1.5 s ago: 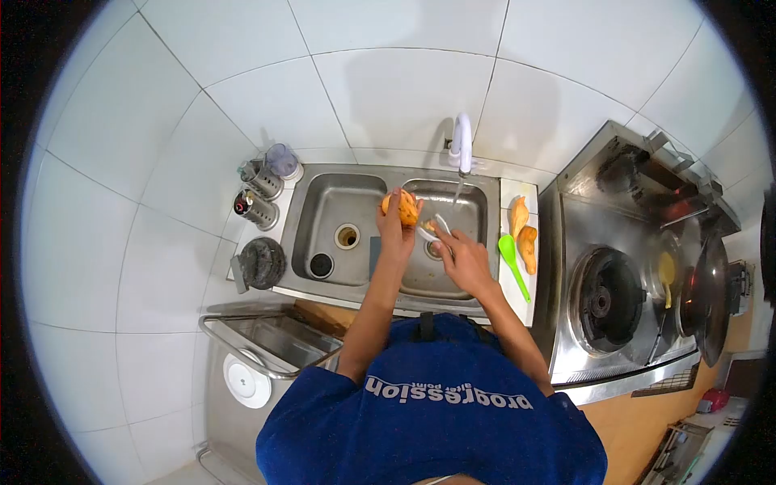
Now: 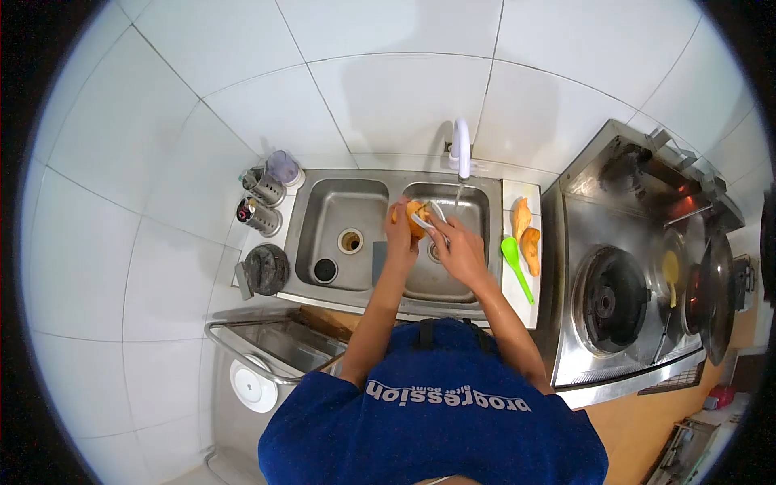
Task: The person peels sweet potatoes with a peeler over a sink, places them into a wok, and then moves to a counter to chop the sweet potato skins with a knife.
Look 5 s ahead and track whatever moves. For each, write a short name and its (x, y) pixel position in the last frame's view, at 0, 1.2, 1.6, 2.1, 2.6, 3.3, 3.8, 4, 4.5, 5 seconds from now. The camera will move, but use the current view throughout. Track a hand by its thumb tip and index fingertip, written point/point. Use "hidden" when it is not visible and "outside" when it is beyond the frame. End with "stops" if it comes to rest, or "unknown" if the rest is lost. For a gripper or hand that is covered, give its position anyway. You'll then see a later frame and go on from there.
short peeled sweet potato: (413, 217) (394, 223) (423, 224) (456, 200) (449, 194) (452, 189) (440, 191) (428, 206) (429, 223) (436, 258)
white peeler: (428, 219) (447, 246) (456, 208) (474, 217) (467, 233) (470, 228) (474, 218) (455, 204) (457, 213) (455, 227)
left hand: (403, 201)/(410, 202) (376, 209)/(391, 207) (423, 205)/(424, 209) (460, 184)/(461, 187) (460, 189)/(446, 182) (438, 169)/(450, 171) (451, 185)/(442, 182) (439, 196)/(431, 194) (436, 207)/(431, 206) (448, 255)/(458, 244)
right hand: (434, 233)/(433, 215) (452, 249)/(453, 236) (454, 214)/(467, 193) (467, 230)/(477, 205) (462, 240)/(475, 217) (461, 230)/(478, 216) (468, 223)/(474, 216) (455, 205)/(453, 205) (451, 195)/(445, 187) (453, 209)/(448, 204)

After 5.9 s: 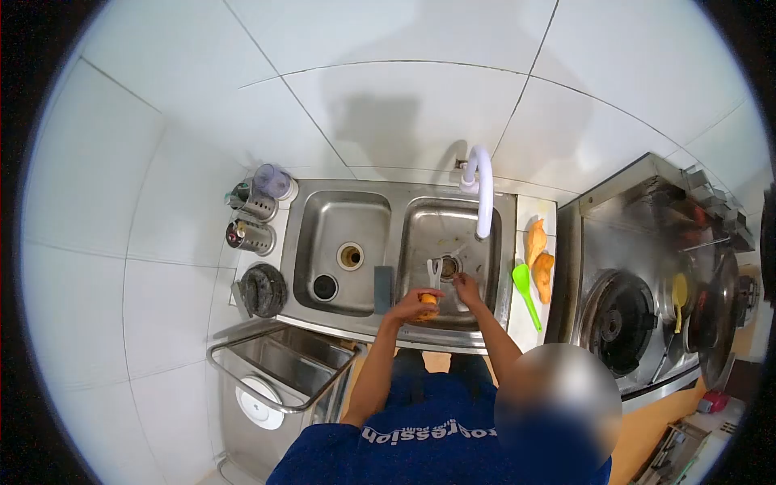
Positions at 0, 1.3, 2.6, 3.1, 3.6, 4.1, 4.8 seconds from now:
short peeled sweet potato: (428, 304) (417, 286) (419, 292) (430, 291) (446, 276) (448, 278) (461, 254)
white peeler: (434, 275) (409, 258) (406, 265) (424, 262) (435, 244) (441, 245) (507, 264)
left hand: (438, 307)/(442, 295) (426, 288)/(424, 269) (429, 291)/(423, 273) (439, 290)/(436, 271) (456, 273)/(454, 258) (457, 269)/(455, 264) (461, 230)/(467, 235)
right hand: (452, 274)/(454, 273) (424, 306)/(415, 288) (429, 263)/(424, 248) (435, 295)/(428, 281) (444, 254)/(452, 231) (472, 257)/(457, 256) (502, 269)/(509, 259)

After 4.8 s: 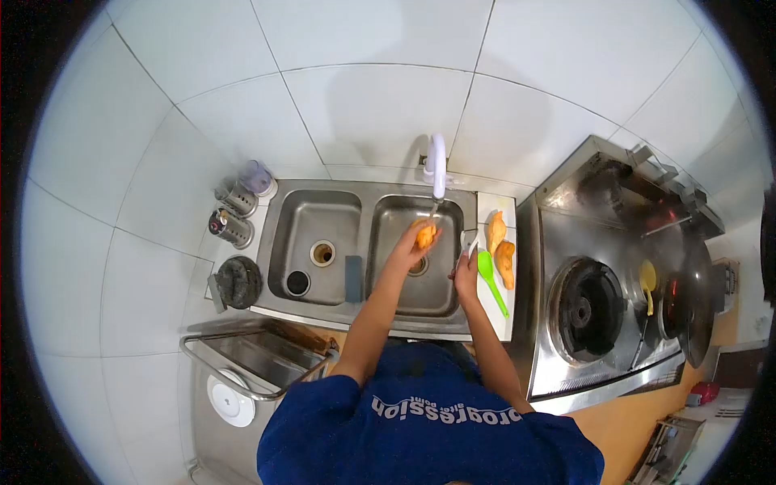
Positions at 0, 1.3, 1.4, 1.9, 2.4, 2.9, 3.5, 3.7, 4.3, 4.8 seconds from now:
short peeled sweet potato: (424, 236) (391, 282) (389, 284) (387, 281) (387, 279) (398, 292) (411, 311) (418, 300) (424, 293) (328, 262)
white peeler: (468, 246) (399, 261) (395, 261) (393, 259) (394, 256) (439, 262) (427, 282) (434, 279) (429, 273) (325, 243)
green plastic spoon: (489, 275) (489, 275) (489, 275) (489, 275) (489, 275) (489, 275) (489, 275) (489, 275) (493, 279) (324, 203)
left hand: (424, 214)/(430, 219) (393, 277)/(403, 263) (392, 279)/(401, 265) (389, 279)/(398, 264) (390, 277)/(398, 262) (407, 296)/(409, 286) (416, 308)/(426, 303) (419, 293)/(432, 284) (427, 287)/(436, 279) (332, 263)/(335, 245)
right hand: (463, 249)/(470, 243) (437, 238)/(437, 234) (456, 205)/(451, 208) (458, 173)/(453, 180) (463, 187)/(458, 189) (439, 269)/(440, 275) (434, 294)/(436, 286) (440, 292)/(443, 284) (479, 265)/(480, 244) (327, 207)/(328, 182)

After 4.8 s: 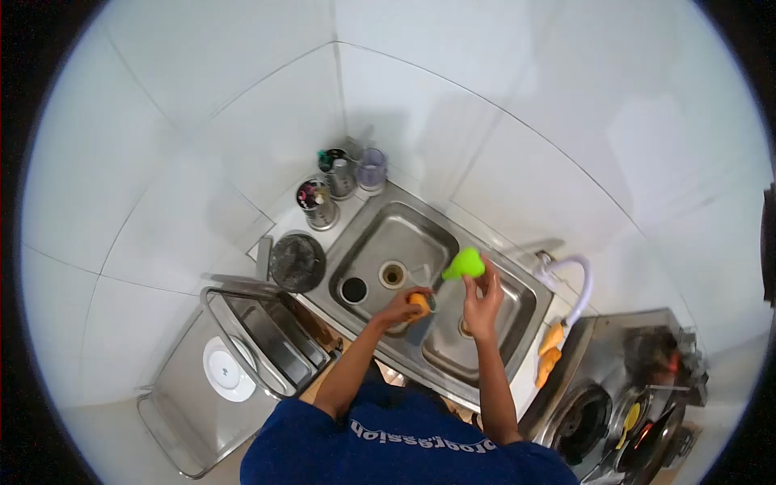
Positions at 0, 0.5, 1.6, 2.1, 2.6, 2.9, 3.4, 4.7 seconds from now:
short peeled sweet potato: (417, 304) (340, 266) (438, 336) (515, 374) (541, 339) (546, 339) (534, 336) (533, 376)
white peeler: (423, 285) (342, 239) (486, 342) (555, 370) (559, 350) (559, 348) (560, 345) (592, 376)
green plastic spoon: (464, 264) (328, 133) (348, 156) stops
pale tapered peeled sweet potato: (553, 337) (553, 337) (553, 337) (553, 337) (553, 337) (553, 337) (557, 321) (555, 351)
darker curved peeled sweet potato: (547, 365) (547, 365) (547, 365) (547, 365) (549, 353) (549, 351) (549, 349) (571, 377)
left hand: (423, 309)/(431, 291) (343, 270)/(351, 250) (453, 336)/(451, 330) (533, 369)/(529, 363) (557, 341)/(547, 320) (562, 342)/(550, 324) (551, 336)/(543, 326) (549, 372)/(544, 370)
right hand: (468, 273)/(482, 250) (339, 135)/(345, 117) (480, 351)/(489, 340) (547, 371)/(557, 374) (545, 353)/(556, 357) (545, 353)/(556, 356) (546, 351)/(555, 353) (576, 381)/(580, 363)

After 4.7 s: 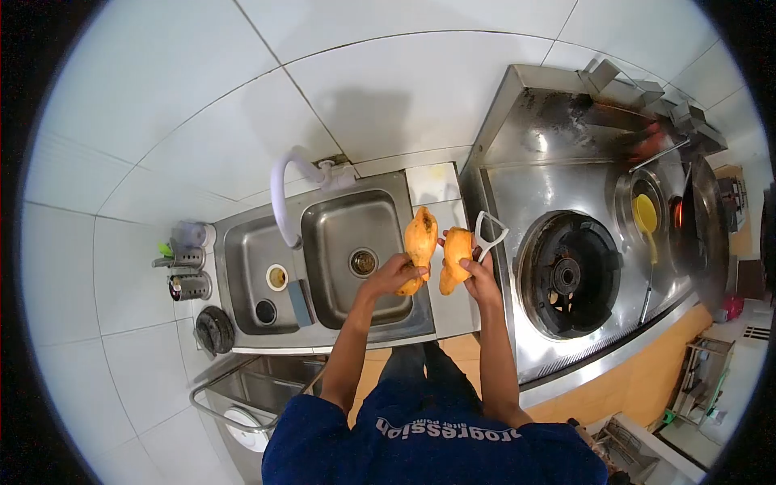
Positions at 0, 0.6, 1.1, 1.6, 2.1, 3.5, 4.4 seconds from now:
short peeled sweet potato: (410, 286) (405, 316) (440, 395) (474, 442) (486, 449) (655, 416) (719, 338)
white peeler: (489, 234) (488, 258) (524, 336) (559, 391) (574, 392) (697, 366) (750, 301)
pale tapered peeled sweet potato: (421, 238) (413, 263) (455, 351) (495, 406) (508, 412) (668, 388) (723, 313)
darker curved peeled sweet potato: (456, 257) (453, 287) (494, 367) (539, 419) (549, 422) (685, 390) (746, 315)
left hand: (425, 268)/(427, 266) (417, 298)/(417, 293) (456, 383)/(453, 374) (492, 436)/(488, 423) (503, 441)/(504, 431) (664, 410)/(662, 401) (723, 332)/(719, 325)
right hand: (460, 260)/(458, 231) (462, 283)/(453, 249) (487, 353)/(494, 340) (528, 417)/(543, 390) (543, 412)/(553, 398) (693, 374)/(687, 367) (747, 306)/(744, 300)

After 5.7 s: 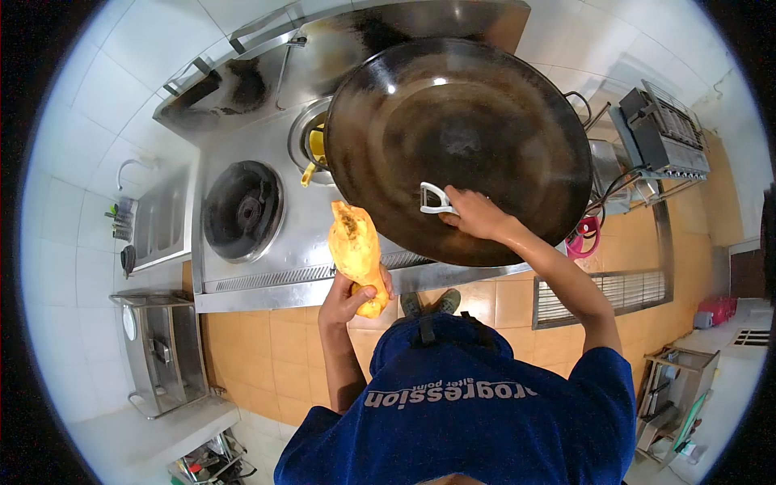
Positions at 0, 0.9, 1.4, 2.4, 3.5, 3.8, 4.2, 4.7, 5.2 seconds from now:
short peeled sweet potato: (370, 302) (413, 283) (410, 256) (386, 205) (379, 211) (377, 210) (424, 198) (471, 192) (462, 232)
white peeler: (438, 200) (506, 176) (532, 164) (552, 190) (448, 210) (470, 191) (555, 187) (492, 168) (467, 195)
pale tapered peeled sweet potato: (355, 247) (458, 231) (474, 207) (501, 206) (461, 227) (465, 189) (478, 180) stops
left hand: (373, 287)/(383, 272) (443, 261)/(437, 266) (450, 228)/(443, 240) (384, 181)/(380, 172) (377, 188)/(373, 180) (376, 189)/(373, 180) (431, 189)/(431, 169) (461, 180)/(466, 169) (450, 221)/(460, 208)
right hand: (447, 216)/(452, 197) (470, 195)/(490, 195) (501, 174)/(501, 168) (525, 184)/(527, 187) (456, 223)/(462, 207) (466, 209)/(471, 188) (521, 194)/(527, 191) (463, 199)/(479, 162) (456, 230)/(468, 199)

